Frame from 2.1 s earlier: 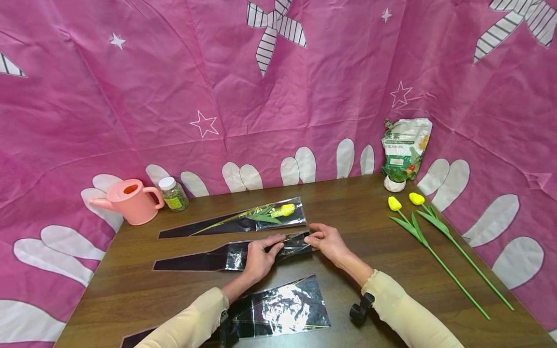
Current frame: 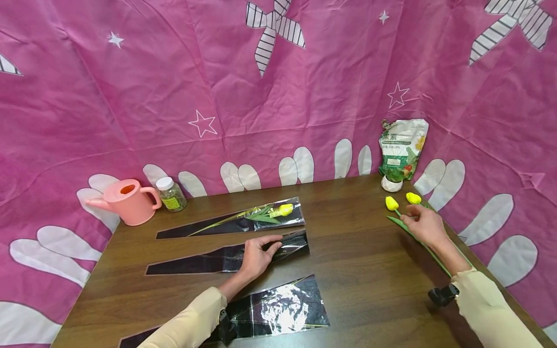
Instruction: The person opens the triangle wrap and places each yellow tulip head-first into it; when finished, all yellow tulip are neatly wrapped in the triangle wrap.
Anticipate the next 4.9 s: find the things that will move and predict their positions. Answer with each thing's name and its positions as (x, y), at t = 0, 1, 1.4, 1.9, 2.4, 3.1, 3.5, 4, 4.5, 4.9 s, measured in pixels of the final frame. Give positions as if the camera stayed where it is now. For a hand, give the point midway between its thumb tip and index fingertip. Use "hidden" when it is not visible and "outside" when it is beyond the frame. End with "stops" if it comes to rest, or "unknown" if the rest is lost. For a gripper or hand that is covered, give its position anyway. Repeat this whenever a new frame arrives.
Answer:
yellow tulip with green stem: (423, 244) (419, 244) (419, 246) (411, 245) (400, 238) (382, 221) (376, 214) (372, 209) (359, 212) (346, 221)
right hand: (402, 214) (412, 230) (408, 231) (400, 228) (390, 217) (390, 202) (390, 196) (393, 194) (380, 199) (368, 207)

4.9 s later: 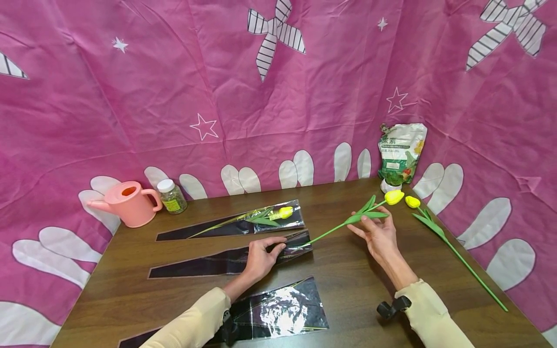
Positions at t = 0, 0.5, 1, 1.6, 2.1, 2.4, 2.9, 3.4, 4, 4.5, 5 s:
yellow tulip with green stem: (346, 223) (331, 229) (320, 233) (311, 237) (302, 240) (297, 243) (292, 245) (288, 248) stops
right hand: (367, 210) (353, 219) (347, 228) (340, 228) (332, 232) (327, 235) (323, 240) (319, 245) (322, 249) (344, 234) (333, 239)

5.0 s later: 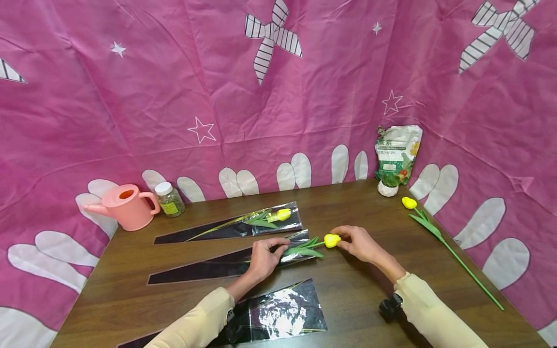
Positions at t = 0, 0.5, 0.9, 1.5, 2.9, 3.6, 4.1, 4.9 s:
yellow tulip with green stem: (285, 252) (273, 254) (265, 256) (255, 259) (247, 257) stops
left hand: (286, 244) (287, 243) (287, 243) (290, 244) (289, 241) (288, 254) (292, 307) (300, 302)
right hand: (331, 240) (318, 242) (311, 244) (307, 247) (304, 244) (329, 248) (337, 267) (333, 284)

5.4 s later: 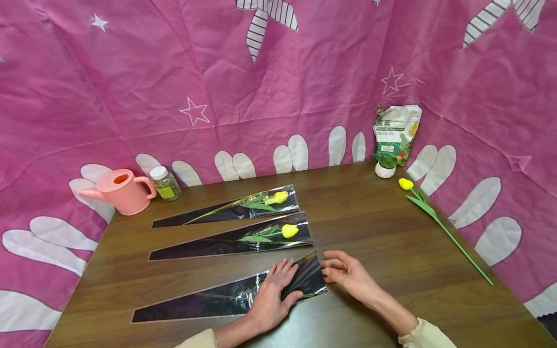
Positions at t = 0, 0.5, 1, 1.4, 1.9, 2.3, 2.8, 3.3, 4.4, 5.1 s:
right hand: (321, 264) (317, 265) (315, 266) (315, 265) (315, 265) (314, 266) (316, 264) (314, 264) (312, 261) (393, 211)

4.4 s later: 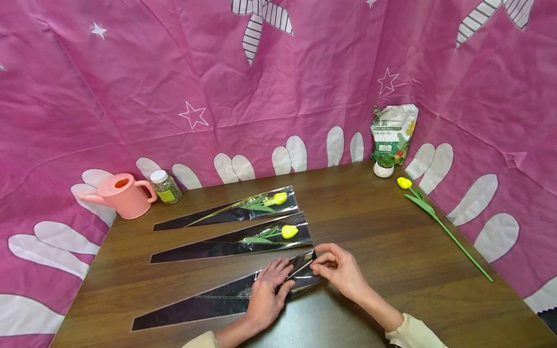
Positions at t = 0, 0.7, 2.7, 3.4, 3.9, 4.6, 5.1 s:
yellow tulip with green stem: (435, 217) (435, 217) hidden (409, 226) (395, 227) (383, 222) (373, 220)
right hand: (311, 261) (391, 210) unknown

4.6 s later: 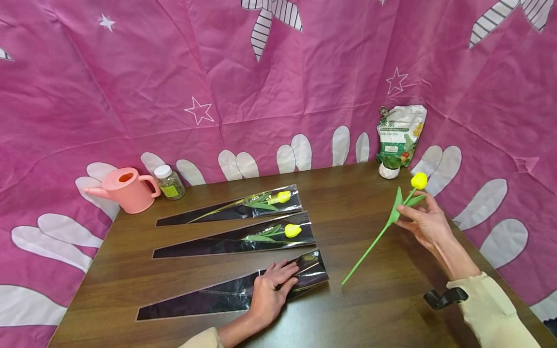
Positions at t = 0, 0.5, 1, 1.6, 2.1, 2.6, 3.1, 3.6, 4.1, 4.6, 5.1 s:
yellow tulip with green stem: (388, 224) (378, 223) (354, 242) (335, 257) (327, 263) (314, 268) (306, 271) (301, 272) (300, 275) (302, 277) (301, 280)
right hand: (404, 201) (399, 206) (376, 226) (358, 243) (352, 248) (343, 251) (338, 253) (330, 257) (336, 265) (347, 278) (354, 267)

